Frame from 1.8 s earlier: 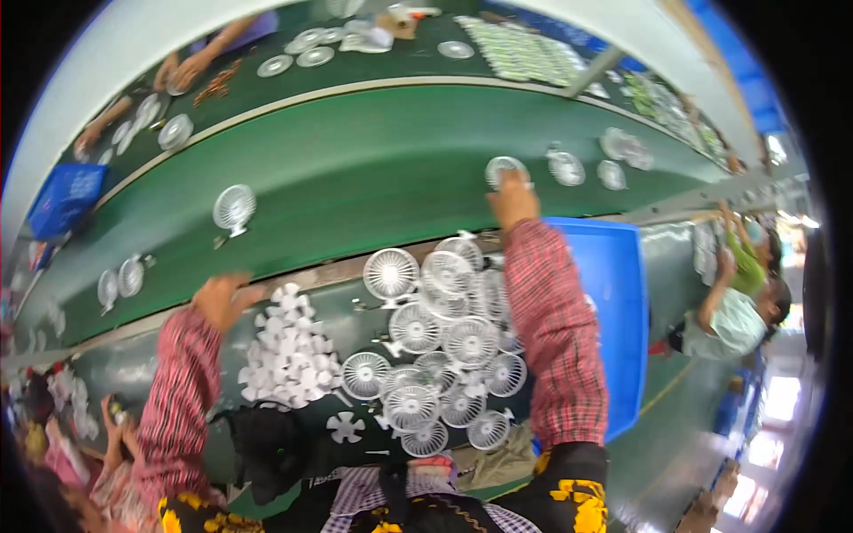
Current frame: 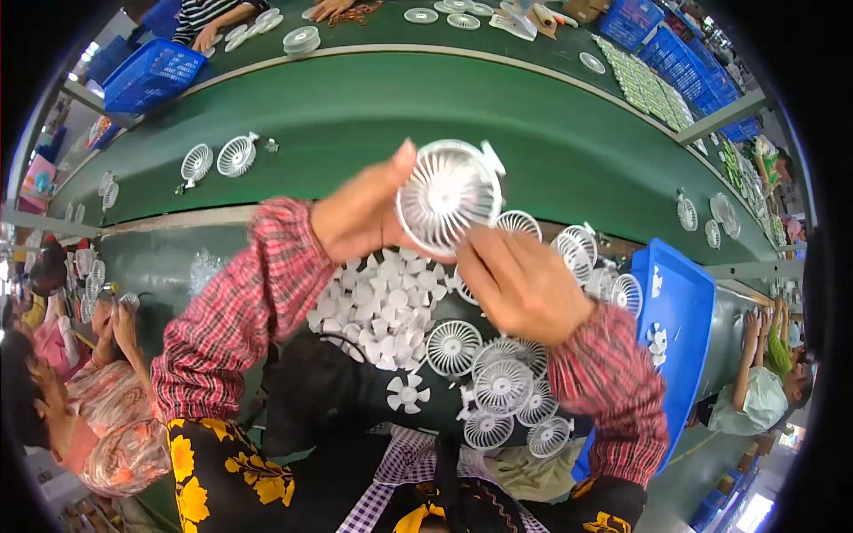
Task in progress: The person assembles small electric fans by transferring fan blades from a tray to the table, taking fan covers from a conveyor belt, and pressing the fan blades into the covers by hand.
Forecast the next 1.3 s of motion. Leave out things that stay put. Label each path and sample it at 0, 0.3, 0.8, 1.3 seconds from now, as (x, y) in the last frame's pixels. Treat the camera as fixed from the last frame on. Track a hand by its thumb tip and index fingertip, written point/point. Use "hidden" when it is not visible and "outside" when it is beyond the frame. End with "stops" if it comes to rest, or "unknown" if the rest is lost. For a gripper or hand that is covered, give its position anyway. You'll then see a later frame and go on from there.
white round fan cover with motor: (448, 197) (323, 200) (320, 219) (353, 226)
white plastic fan blade: hidden (398, 259) (405, 250) (358, 230)
left hand: (408, 137)/(458, 176) (302, 187)/(331, 178) (308, 216)/(323, 197) (312, 198)/(360, 202)
right hand: (495, 278)/(481, 249) (424, 236)/(408, 222) (423, 254)/(408, 239) (380, 247)/(371, 217)

